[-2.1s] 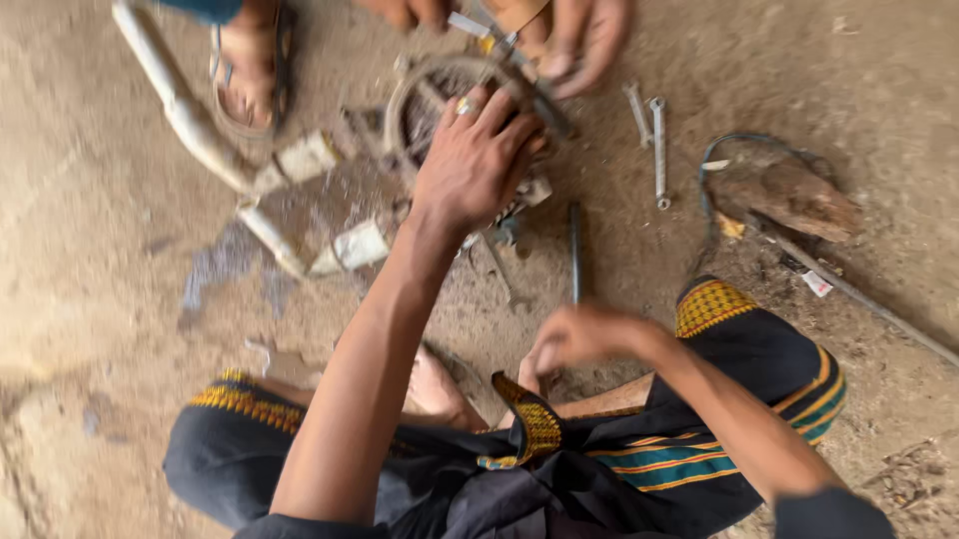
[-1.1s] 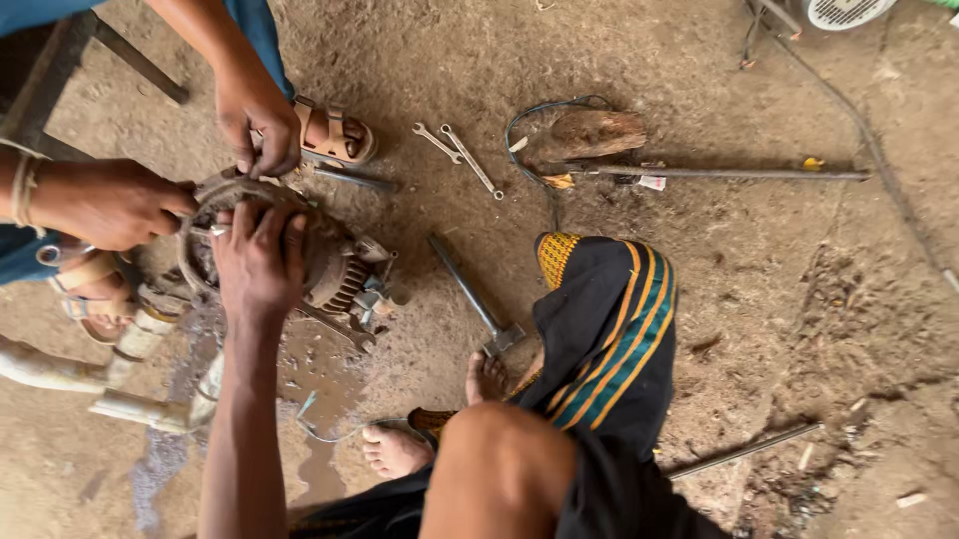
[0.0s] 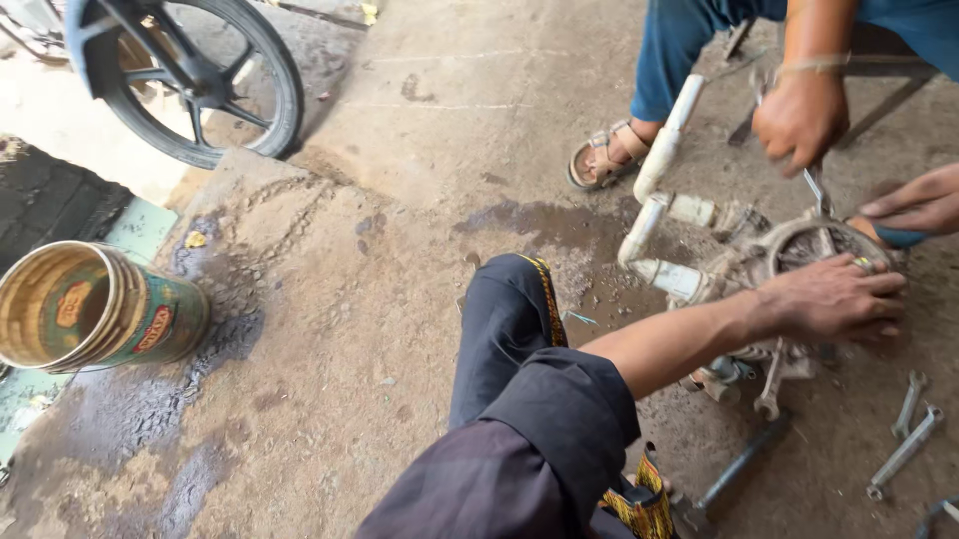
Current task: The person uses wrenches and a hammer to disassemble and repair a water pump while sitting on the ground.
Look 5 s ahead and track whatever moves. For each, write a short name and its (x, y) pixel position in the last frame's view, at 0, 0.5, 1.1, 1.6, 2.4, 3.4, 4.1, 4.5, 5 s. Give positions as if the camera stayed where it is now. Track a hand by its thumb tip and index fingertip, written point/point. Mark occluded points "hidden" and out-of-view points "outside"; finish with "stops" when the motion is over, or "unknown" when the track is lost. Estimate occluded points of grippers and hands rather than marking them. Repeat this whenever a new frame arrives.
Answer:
hammer with dark metal handle: (734, 467) (734, 467) (746, 471) (825, 512) (699, 461) (740, 483) (734, 490) (734, 485) (698, 482)
open-ended steel wrench: (775, 377) (775, 377) (775, 377) (775, 377) (775, 377) (848, 380) (881, 374) stops
left hand: (889, 336)/(886, 314) (874, 358)/(920, 344) (949, 336)/(945, 321) (942, 342)/(936, 328) (943, 347)/(948, 327) (820, 371)/(798, 368) (785, 341)/(764, 327) (741, 282)/(713, 276) (739, 282)/(723, 273)
right hand: (585, 496)/(564, 468) outside/(714, 500) (720, 478)/(723, 476) outside (715, 496)/(687, 508) (740, 509)/(713, 519) (736, 517)/(719, 528) (741, 504)/(725, 515) (721, 500)/(725, 500)

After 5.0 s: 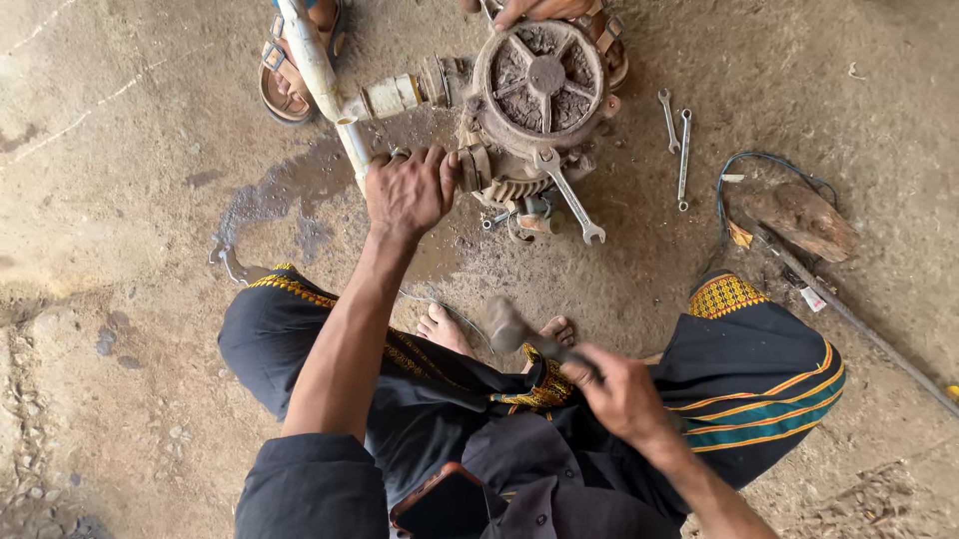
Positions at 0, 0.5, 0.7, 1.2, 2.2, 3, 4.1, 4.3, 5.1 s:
hammer with dark metal handle: (551, 350) (610, 276) (571, 342) (626, 263) (636, 268) stops
open-ended steel wrench: (571, 196) (571, 196) (571, 196) (571, 196) (571, 196) (583, 163) (649, 206) stops
long double ring spanner: (683, 160) (683, 160) (683, 160) (683, 160) (683, 160) (683, 160) (683, 160) (683, 160) (669, 118)
left hand: (450, 156)/(437, 153) (449, 157)/(429, 174) (446, 153)/(431, 162) (448, 154)/(429, 176) (439, 153)/(426, 163) (432, 144)/(419, 161) (423, 143)/(415, 148) (428, 147)/(423, 151) (431, 133)/(424, 160)
right hand: (571, 355)/(577, 344) (614, 315)/(615, 331) (587, 347)/(596, 334) (636, 293)/(634, 306) (636, 215)/(660, 186) (579, 178)/(581, 181) (601, 157)/(610, 148) (576, 128)/(586, 102) (659, 176)/(649, 174)

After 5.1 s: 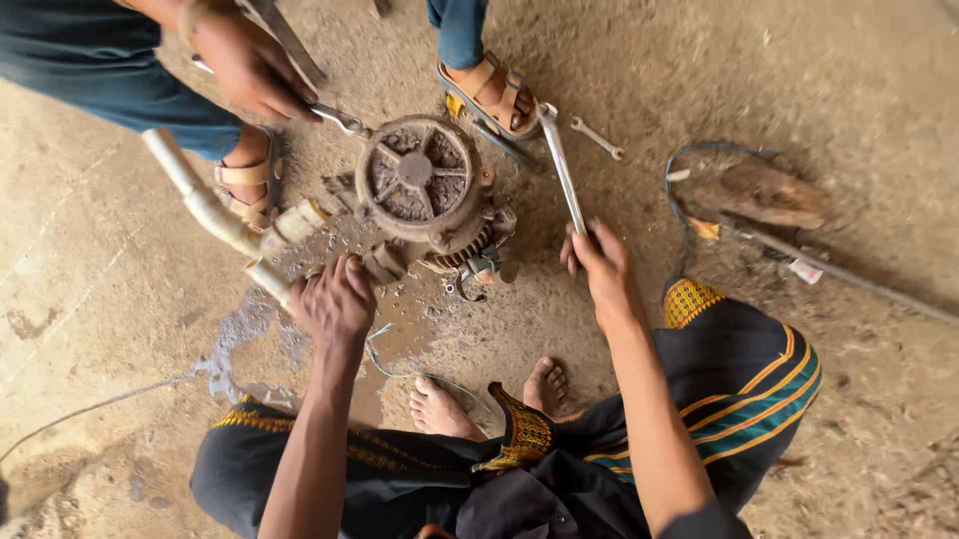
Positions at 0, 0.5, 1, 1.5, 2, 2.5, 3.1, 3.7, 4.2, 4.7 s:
long double ring spanner: (566, 183) (543, 335) (507, 369) (492, 348) (469, 322) (453, 337) (426, 366) (438, 349) (413, 347) (415, 362)
left hand: (351, 260)/(358, 279) (348, 258)/(353, 270) (353, 258)/(359, 267) (359, 254)/(364, 268) (377, 261)/(358, 246) (454, 277)/(427, 252) (452, 292)/(451, 275) (462, 266)/(491, 291) (464, 254)/(498, 282) (464, 266)/(496, 292)
right hand: (575, 237)/(566, 237) (563, 301)/(528, 290) (546, 326)/(516, 320) (554, 307)/(544, 302) (534, 304)/(514, 290) (521, 323)/(504, 309) (496, 373)/(492, 330) (509, 356)/(501, 326) (521, 360)/(513, 333) (509, 367)/(505, 335)

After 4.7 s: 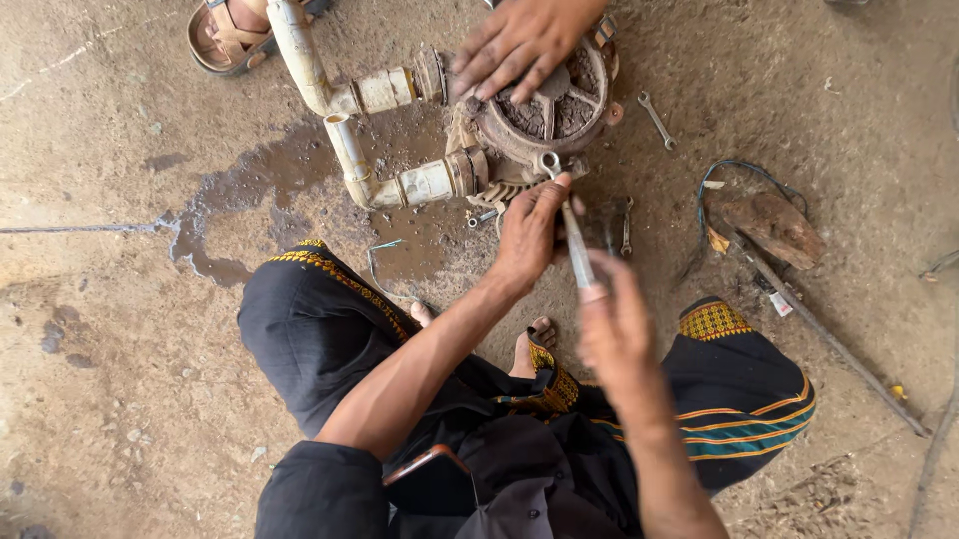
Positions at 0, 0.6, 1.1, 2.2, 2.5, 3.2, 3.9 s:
long double ring spanner: (575, 243) (628, 213) (675, 220) (669, 225) (615, 193) (591, 242) (578, 240)
left hand: (556, 177)/(573, 215) (580, 166)/(608, 187) (585, 195)/(623, 222) (603, 245)/(623, 237) (600, 339)/(578, 338) (587, 317)/(567, 325) (586, 312)/(571, 320)
right hand: (587, 287)/(584, 256) (668, 244)/(648, 221) (737, 250)/(714, 223) (751, 220)/(731, 203) (611, 182)/(608, 169) (548, 197)/(552, 167) (567, 200)/(568, 155)

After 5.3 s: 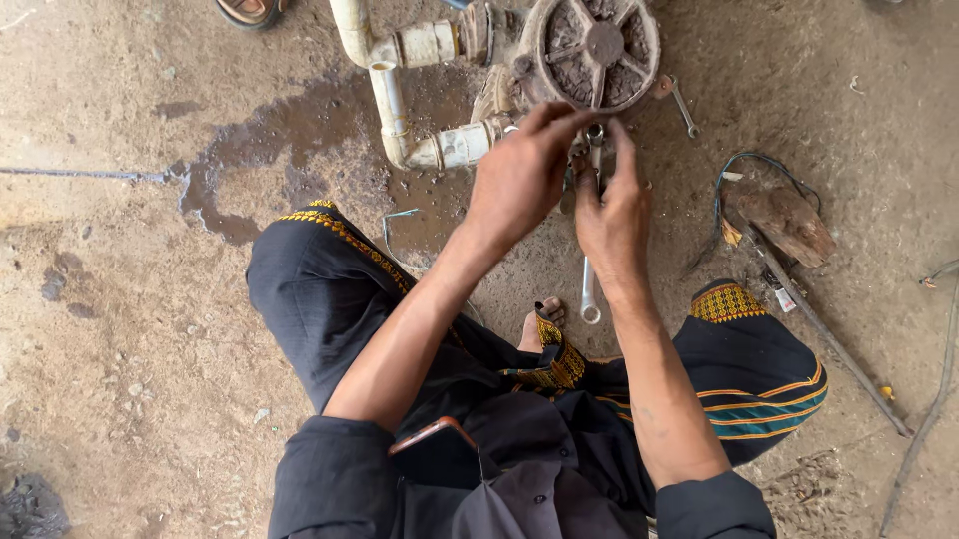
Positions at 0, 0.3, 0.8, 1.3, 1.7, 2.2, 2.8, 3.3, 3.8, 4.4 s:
long double ring spanner: (593, 225) (604, 227) (580, 210) (584, 211) (651, 189) (680, 146) (685, 121) (686, 118) (680, 145) (648, 179)
left hand: (573, 143)/(594, 113) (563, 159)/(600, 124) (556, 156)/(601, 103) (561, 129)/(598, 112) (560, 134)/(598, 113) (559, 128)/(600, 110) (554, 138)/(592, 90) (553, 136)/(608, 100) (561, 130)/(602, 106) (563, 126)/(608, 101)
right hand: (585, 160)/(614, 121) (608, 173)/(596, 173) (586, 192)/(554, 189) (590, 201)/(562, 205) (658, 181)/(632, 206) (679, 143)/(672, 169) (689, 121)/(690, 136) (691, 117)/(697, 137) (674, 141)/(685, 168) (654, 180)/(653, 213)

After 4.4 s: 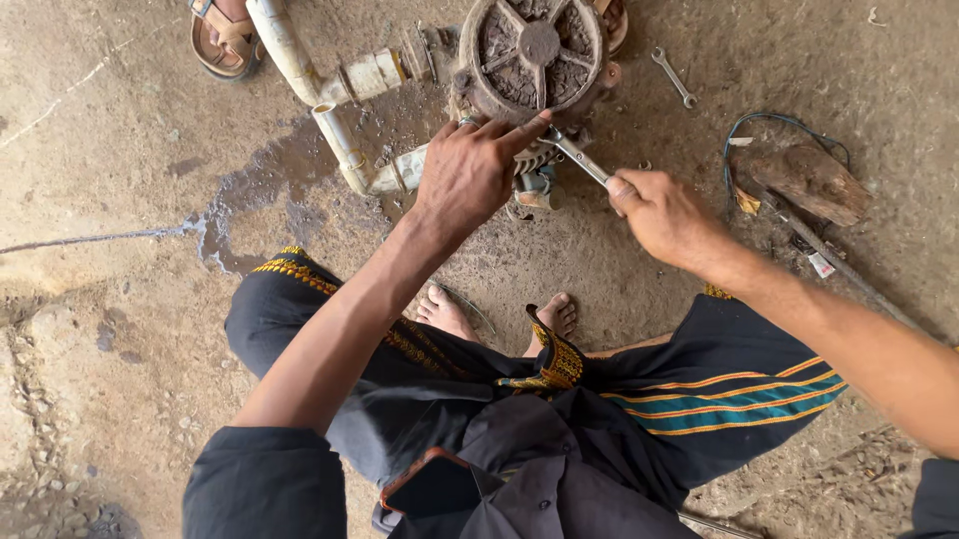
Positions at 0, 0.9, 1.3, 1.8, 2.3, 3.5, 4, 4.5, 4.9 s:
long double ring spanner: (611, 183) (688, 211) (704, 229) (620, 242) (622, 246) (621, 295) (567, 248) (552, 204) (536, 224)
left hand: (510, 145)/(550, 115) (536, 228)/(569, 239) (573, 289)/(582, 244) (513, 248)/(517, 212) (514, 258)/(516, 219) (528, 272)/(530, 228) (490, 152)/(509, 126) (521, 194)/(513, 175) (545, 172)/(559, 190)
right hand: (615, 184)/(624, 216) (681, 213)/(666, 203) (681, 229)/(672, 218) (669, 248)/(662, 217) (649, 261)/(665, 217) (693, 305)/(695, 281) (576, 273)/(560, 285) (556, 225)/(542, 237) (542, 229)/(528, 210)

